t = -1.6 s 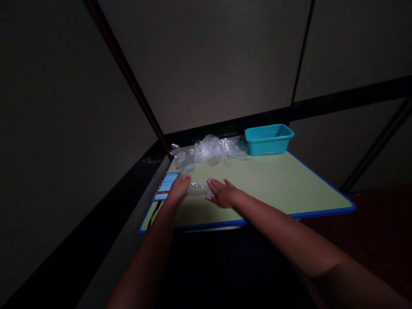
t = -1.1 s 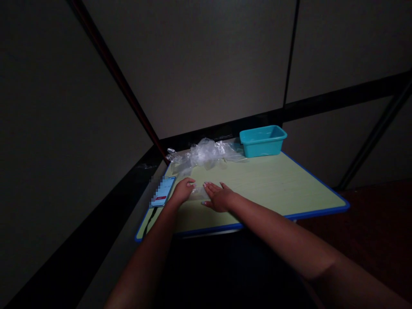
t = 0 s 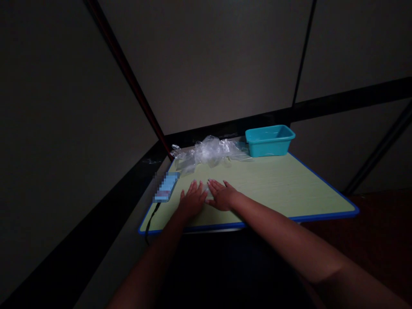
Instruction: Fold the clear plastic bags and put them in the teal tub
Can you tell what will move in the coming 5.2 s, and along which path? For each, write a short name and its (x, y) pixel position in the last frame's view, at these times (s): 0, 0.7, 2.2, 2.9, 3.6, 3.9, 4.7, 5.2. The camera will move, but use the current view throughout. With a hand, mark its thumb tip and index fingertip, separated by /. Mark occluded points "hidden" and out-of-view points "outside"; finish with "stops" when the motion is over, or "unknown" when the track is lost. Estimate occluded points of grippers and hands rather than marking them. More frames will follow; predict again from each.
folded clear plastic bag: (205, 191) (208, 190) (208, 190) (208, 190) (209, 189) (213, 181) (220, 174) (220, 171)
left hand: (205, 192)/(202, 183) (201, 192)/(198, 182) (205, 193)/(197, 182) (205, 193)/(198, 183) (203, 192)/(198, 180) (213, 192)/(206, 174) (228, 185)/(218, 165) (218, 176)/(222, 172)
right hand: (206, 202)/(207, 184) (216, 180)/(213, 178) (212, 185)/(216, 183) (215, 182)/(212, 182) (215, 183)/(214, 180) (222, 175)/(221, 173) (223, 169)/(224, 166) (225, 164)/(225, 163)

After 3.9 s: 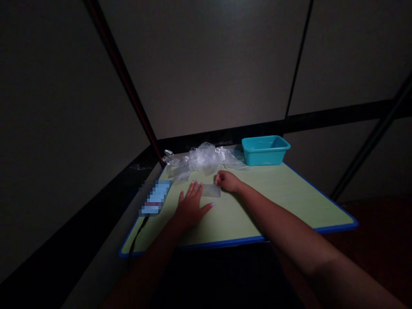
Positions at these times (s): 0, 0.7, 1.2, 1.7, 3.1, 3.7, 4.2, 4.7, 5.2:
folded clear plastic bag: (210, 191) (218, 183) (217, 179) (211, 176) (213, 189) (215, 195) (216, 196) (219, 200) (222, 193)
left hand: (210, 202)/(202, 183) (225, 195)/(215, 173) (215, 185)/(219, 181) unknown
right hand: (218, 184)/(217, 182) (220, 178)/(222, 175) (222, 173)/(222, 171) (215, 181)/(214, 172) (220, 198)/(218, 192) (221, 196)/(222, 192) (223, 197)/(222, 194) (229, 199)/(226, 198) (231, 188)/(228, 186)

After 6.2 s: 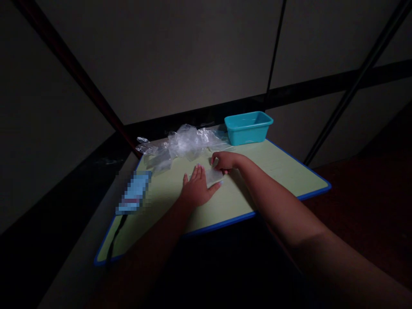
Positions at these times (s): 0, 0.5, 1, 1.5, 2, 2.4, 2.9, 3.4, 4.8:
folded clear plastic bag: (212, 176) (208, 170) (200, 172) (196, 176) (199, 173) (199, 173) (198, 171) (196, 174) (202, 181)
left hand: (219, 183)/(204, 167) (220, 183)/(208, 169) (221, 184)/(207, 172) (221, 184)/(206, 175) (221, 184)/(206, 171) (220, 184)/(207, 168) (217, 182)/(205, 169) (185, 158)/(193, 169) (195, 186)/(186, 168)
right hand: (216, 171)/(210, 165) (208, 167)/(203, 159) (195, 169)/(194, 161) (191, 169)/(191, 166) (201, 170)/(198, 165) (200, 170)/(198, 164) (200, 169)/(199, 165) (199, 170)/(201, 169) (212, 182)/(207, 181)

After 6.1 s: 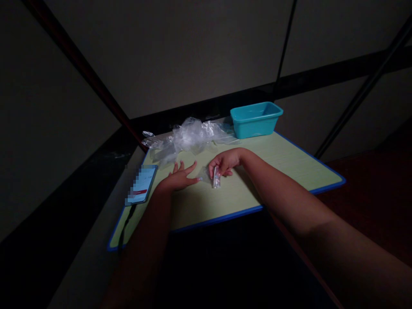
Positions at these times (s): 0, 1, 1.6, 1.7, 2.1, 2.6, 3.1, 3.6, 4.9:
left hand: (201, 180)/(194, 164) (221, 196)/(216, 173) (221, 195)/(214, 176) (220, 193)/(214, 175) (219, 191)/(214, 177) (217, 189)/(215, 176) (202, 178)/(201, 178) (170, 175)/(156, 169) (193, 158)/(197, 155)
right hand: (220, 179)/(213, 179) (216, 173)/(213, 171) (207, 166)/(207, 166) (208, 166)/(207, 166) (210, 166)/(210, 166) (211, 168)/(210, 167) stops

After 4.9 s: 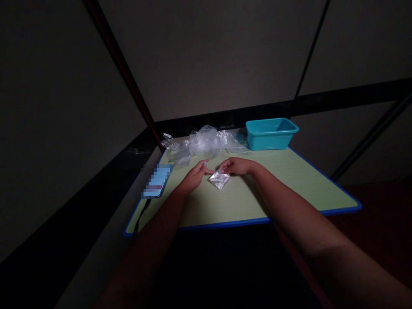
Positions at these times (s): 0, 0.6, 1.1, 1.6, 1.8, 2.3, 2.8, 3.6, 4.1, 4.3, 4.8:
left hand: (207, 163)/(210, 161) (209, 180)/(206, 166) (209, 179)/(206, 167) (208, 178)/(207, 168) (207, 177)/(206, 168) (202, 176)/(204, 171) (204, 188)/(208, 185) (205, 187)/(206, 190) (204, 187)/(207, 185) (204, 186)/(206, 187) (205, 186)/(205, 189)
right hand: (221, 175)/(222, 176) (224, 179)/(222, 176) (221, 182)/(216, 180) (222, 184)/(211, 180) (222, 185)/(211, 181) (223, 184)/(213, 181) stops

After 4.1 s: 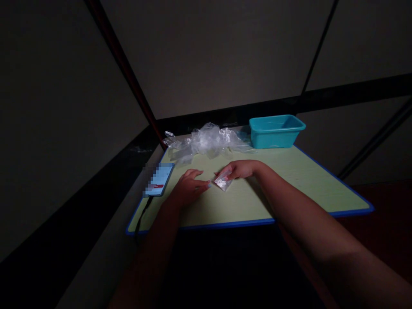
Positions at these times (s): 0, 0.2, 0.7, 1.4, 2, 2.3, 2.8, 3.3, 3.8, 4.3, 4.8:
folded clear plastic bag: (223, 180) (223, 181) (223, 180) (223, 181) (224, 182) (224, 181) (227, 180) (230, 178) (231, 179) (232, 177) (231, 175)
left hand: (206, 186)/(209, 184) (207, 185)/(208, 186) (207, 185)/(207, 187) (207, 185)/(208, 187) (208, 186)/(211, 182) (212, 188)/(215, 184) (220, 199)/(224, 186) (222, 192)/(225, 181) (219, 181)/(223, 170) (224, 193)/(230, 179) (225, 190)/(229, 175)
right hand: (227, 184)/(216, 180) (226, 183)/(217, 180) (226, 183)/(217, 180) (226, 184)/(217, 183) (226, 183)/(219, 183) (227, 182)/(219, 183) (235, 180)/(232, 179) (240, 168)/(237, 168) (241, 179)/(243, 173) (239, 173)/(234, 169) (240, 168)/(235, 163)

